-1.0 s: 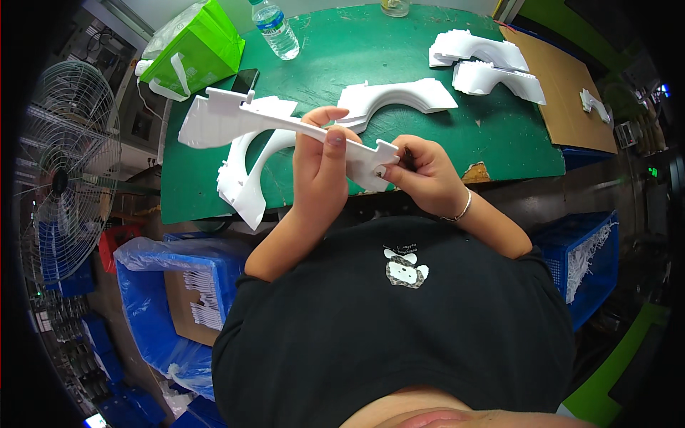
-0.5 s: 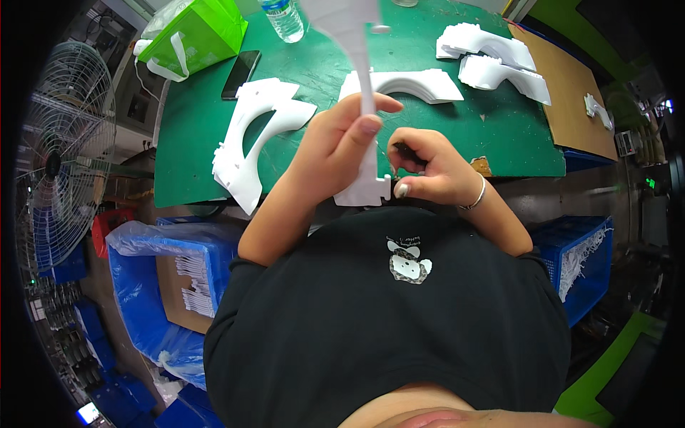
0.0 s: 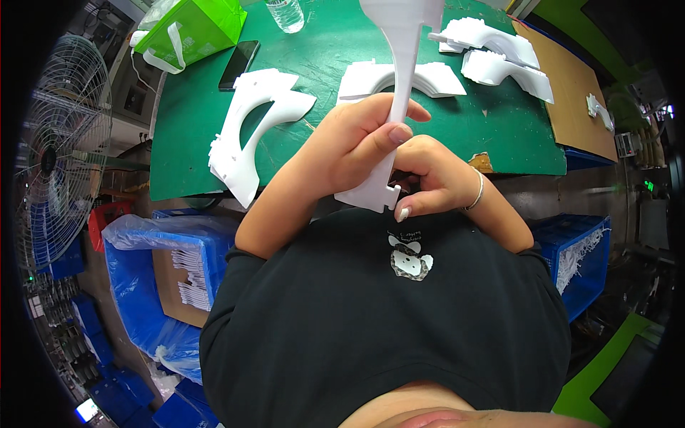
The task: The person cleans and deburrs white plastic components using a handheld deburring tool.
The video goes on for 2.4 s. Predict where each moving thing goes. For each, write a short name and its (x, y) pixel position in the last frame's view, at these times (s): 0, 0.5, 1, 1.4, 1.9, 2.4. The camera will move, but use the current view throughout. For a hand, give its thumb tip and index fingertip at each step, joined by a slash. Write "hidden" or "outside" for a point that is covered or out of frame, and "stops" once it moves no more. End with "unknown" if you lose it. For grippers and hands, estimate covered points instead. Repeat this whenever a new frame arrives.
white plastic fender-shaped part: (400, 102) (401, 102) (401, 101) (426, 115) (432, 118) (302, 77)
black deburring tool: (405, 180) (405, 181) (404, 183) (404, 194) (419, 165) (433, 136)
left hand: (408, 127)/(420, 112) (408, 125)/(423, 114) (408, 123)/(423, 113) (422, 149)/(433, 139) (425, 155)/(436, 143) (346, 95)/(345, 101)
right hand: (396, 219)/(401, 185) (394, 221)/(402, 186) (389, 222)/(399, 182) (390, 230)/(388, 197) (394, 236)/(390, 224) (398, 145)/(395, 136)

